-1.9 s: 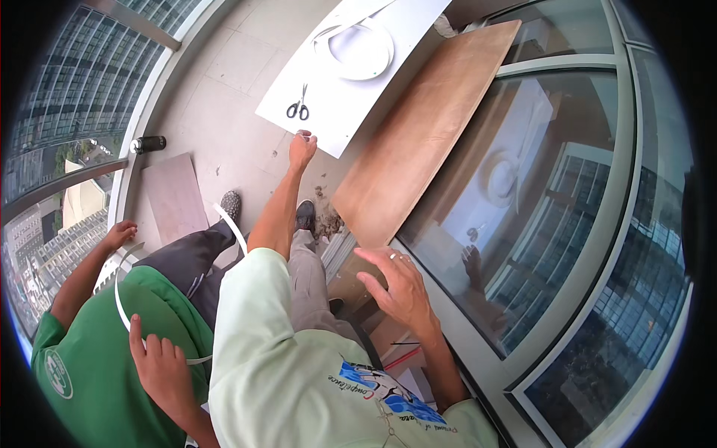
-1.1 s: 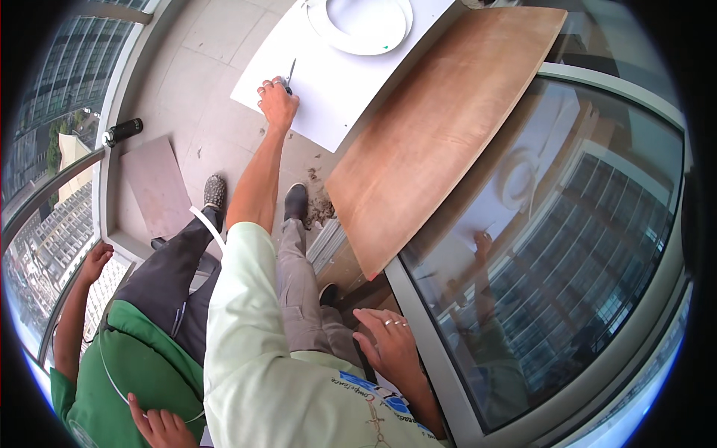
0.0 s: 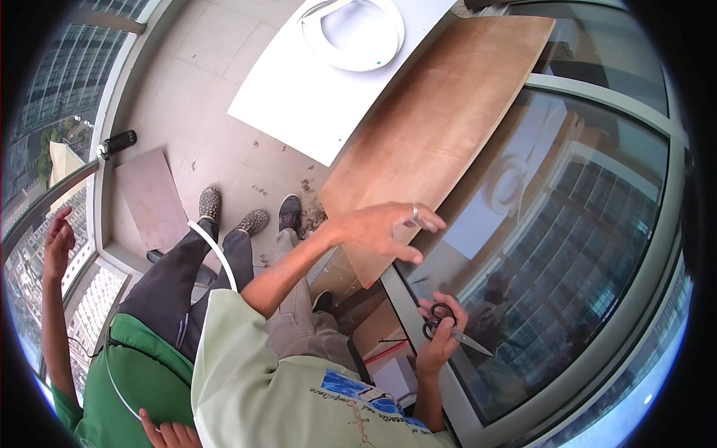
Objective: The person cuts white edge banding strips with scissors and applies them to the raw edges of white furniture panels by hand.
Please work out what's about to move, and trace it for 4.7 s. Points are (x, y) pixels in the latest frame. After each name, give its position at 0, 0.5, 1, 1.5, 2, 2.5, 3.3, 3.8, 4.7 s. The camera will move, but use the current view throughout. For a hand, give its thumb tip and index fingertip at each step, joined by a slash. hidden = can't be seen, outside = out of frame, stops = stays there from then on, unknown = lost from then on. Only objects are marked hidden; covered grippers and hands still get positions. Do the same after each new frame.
black-handled scissors: (450, 330) (424, 325) (422, 328) (414, 321) (407, 315) (395, 292) (390, 288) (370, 292) (377, 291)
roll of white edge banding: (355, 31) (355, 31) (347, 55) (354, 132) (332, 243) (306, 261) (284, 252) (279, 249) (275, 252)
left hand: (417, 261)/(440, 224) (341, 76)/(349, 50) (339, 98)/(344, 78) (365, 147)/(349, 123) (335, 228)/(324, 213) (321, 241)/(312, 230) (313, 228)/(304, 220) (306, 232)/(295, 220) (299, 234)/(289, 223)
right hand: (451, 318)/(446, 298) (417, 319)/(413, 303) (412, 321)/(410, 301) (406, 316)/(399, 300) (396, 310)/(387, 291) (385, 290)/(373, 273) (383, 283)/(376, 274) (365, 286)/(359, 279) (371, 284)/(366, 279)

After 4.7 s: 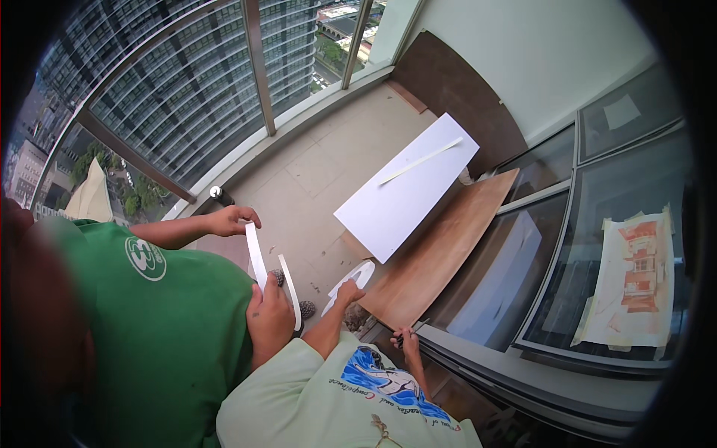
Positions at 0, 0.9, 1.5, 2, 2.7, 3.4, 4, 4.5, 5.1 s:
black-handled scissors: (407, 334) (411, 340) (412, 339) (413, 339) (411, 343) (417, 342) hidden hidden (390, 384)
roll of white edge banding: (351, 287) (347, 284) (350, 284) (351, 283) (351, 286) (354, 288) (355, 286) (356, 283) (373, 306)
left hand: (360, 292)/(352, 287) (358, 289)/(351, 287) (360, 288)/(352, 286) (363, 287)/(354, 286) (364, 291)/(356, 292) (367, 292)/(359, 291) (368, 292)/(359, 287) (366, 291)/(358, 289) (364, 311)/(360, 307)
right hand: (404, 326)/(399, 327) (408, 336)/(405, 335) (410, 332)/(404, 332) (411, 333)/(407, 334) (408, 337)/(404, 337) (408, 340)/(405, 339) (407, 345)/(405, 345) (406, 368)/(404, 367) (379, 385)/(381, 384)

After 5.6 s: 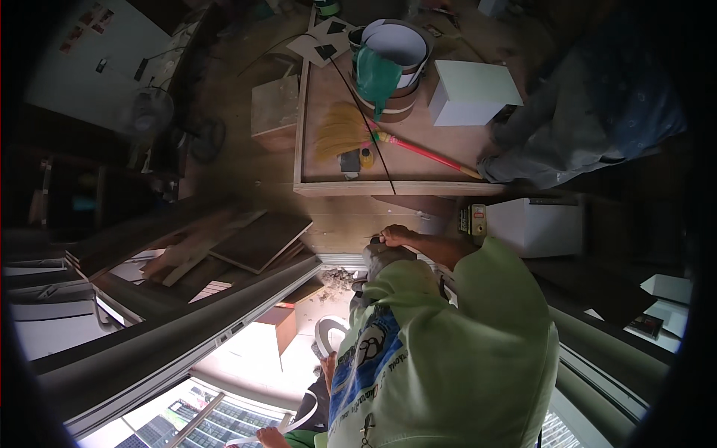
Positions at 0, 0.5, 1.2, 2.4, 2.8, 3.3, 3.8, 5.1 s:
black-handled scissors: (378, 239) (405, 246) (372, 238) (460, 125) (455, 134) (386, 156) (357, 154) (399, 178)
roll of white edge banding: (332, 338) (347, 301) (363, 287) (344, 245) (346, 242) (350, 257) (346, 287) (365, 201)
small yellow bottle: (366, 158) (366, 158) (366, 158) (366, 158) (366, 158) (366, 158) (354, 156) (316, 171)
left hand: (333, 343)/(331, 343) (355, 321)/(350, 317) (364, 312)/(358, 307) (347, 272)/(341, 268) (346, 270)/(341, 264) (355, 282)/(347, 277) (356, 312)/(348, 309) (373, 224)/(364, 212)
right hand: (386, 242)/(383, 241) (405, 246)/(403, 246) (369, 234)/(372, 237) (470, 109)/(465, 111) (465, 123)/(456, 125) (381, 164)/(385, 151) (356, 159)/(357, 151) (386, 171)/(389, 181)

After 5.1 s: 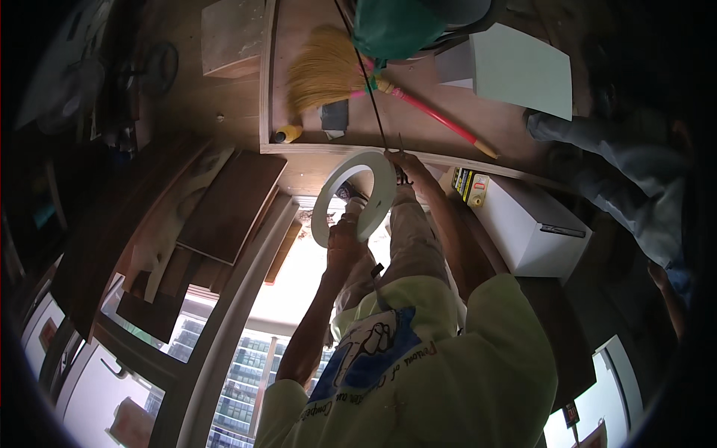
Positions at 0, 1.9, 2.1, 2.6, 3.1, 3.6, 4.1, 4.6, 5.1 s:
black-handled scissors: (401, 166) (495, 172) (493, 187) (510, 251) (475, 257) (474, 226) (535, 153) (554, 138) (563, 135)
roll of white edge banding: (354, 199) (379, 145) (374, 155) (395, 174) (420, 134) (431, 129) stops
white edge banding strip: hidden hidden hidden hidden hidden hidden (488, 140) (523, 113) (522, 108)
left hand: (362, 232)/(352, 217) (406, 187)/(398, 167) (392, 191)/(381, 174) (390, 218)/(392, 200) (410, 168)/(420, 156) (423, 197)/(434, 177) (409, 162)/(415, 164) (471, 104)/(459, 110) (487, 99)/(472, 104)
right hand: (385, 155)/(386, 165) (484, 176)/(486, 169) (479, 193)/(479, 184) (505, 247)/(509, 240) (462, 247)/(463, 242) (461, 222)/(461, 210) (533, 139)/(529, 132) (557, 124)/(558, 121) (563, 120)/(564, 119)

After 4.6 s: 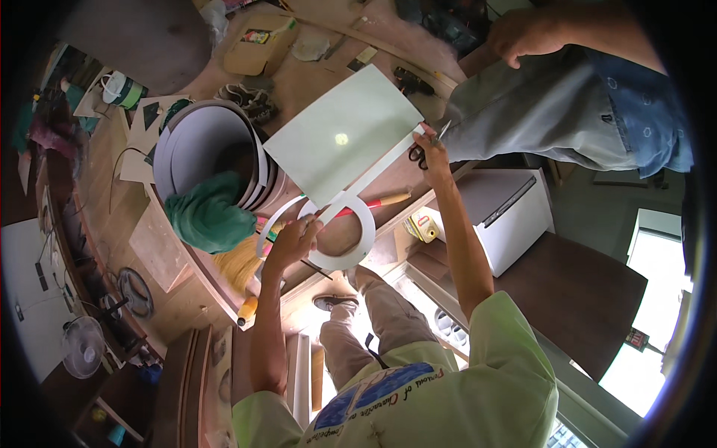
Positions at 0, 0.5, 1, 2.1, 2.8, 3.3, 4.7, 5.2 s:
black-handled scissors: (426, 149) (435, 131) (439, 126) (417, 310) (404, 333) (352, 311) stops
white edge banding strip: (373, 171) (373, 161) (368, 166) (356, 235) (312, 271) (300, 265) stops
left hand: (319, 224)/(319, 231) (332, 200)/(327, 213) (317, 210)/(314, 215) (313, 280)/(317, 279) (287, 307)/(292, 301) (286, 295)/(291, 290) (298, 313)/(302, 287) (301, 317)/(304, 284)
right hand: (415, 136)/(418, 126) (422, 120)/(424, 115) (424, 118)/(426, 113) (415, 311)/(415, 307) (409, 342)/(405, 332) (350, 325)/(350, 313) (339, 320)/(360, 313) (341, 321)/(358, 314)

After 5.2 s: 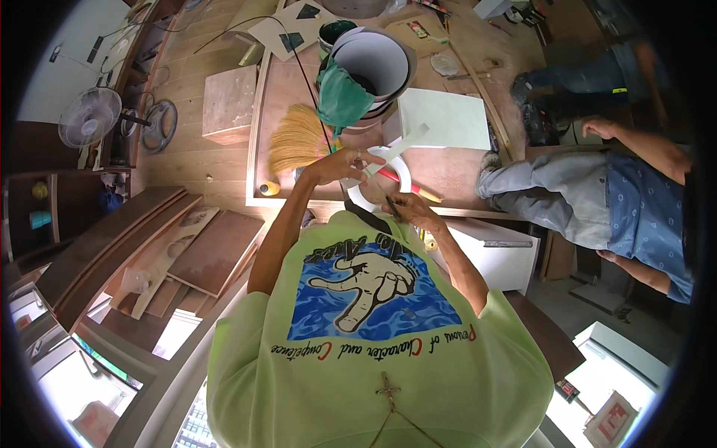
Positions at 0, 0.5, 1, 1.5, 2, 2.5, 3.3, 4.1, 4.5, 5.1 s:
black-handled scissors: (391, 204) (428, 147) (455, 105) (400, 142) (382, 141) (387, 148) (391, 143) (447, 155) (418, 154) (381, 221)
white edge banding strip: (395, 150) (407, 145) (451, 94) (374, 99) (361, 105) (365, 115) (369, 104) (412, 88) (379, 86) hidden
left hand: (366, 181)/(383, 164) (360, 188)/(373, 172) (339, 113)/(333, 99) (347, 57)/(338, 50) (331, 63)/(326, 55) (340, 79)/(341, 60) (350, 60)/(349, 41) outside (342, 6)/(355, 2) (415, 214)/(413, 216)
right hand: (383, 208)/(394, 214) (422, 145)/(416, 144) (444, 101)/(449, 101) (384, 146)/(385, 138) (367, 148)/(363, 141) (369, 152)/(370, 152) (372, 146)/(370, 144) (423, 160)/(418, 151) (415, 157)/(415, 157) (395, 194)/(389, 194)

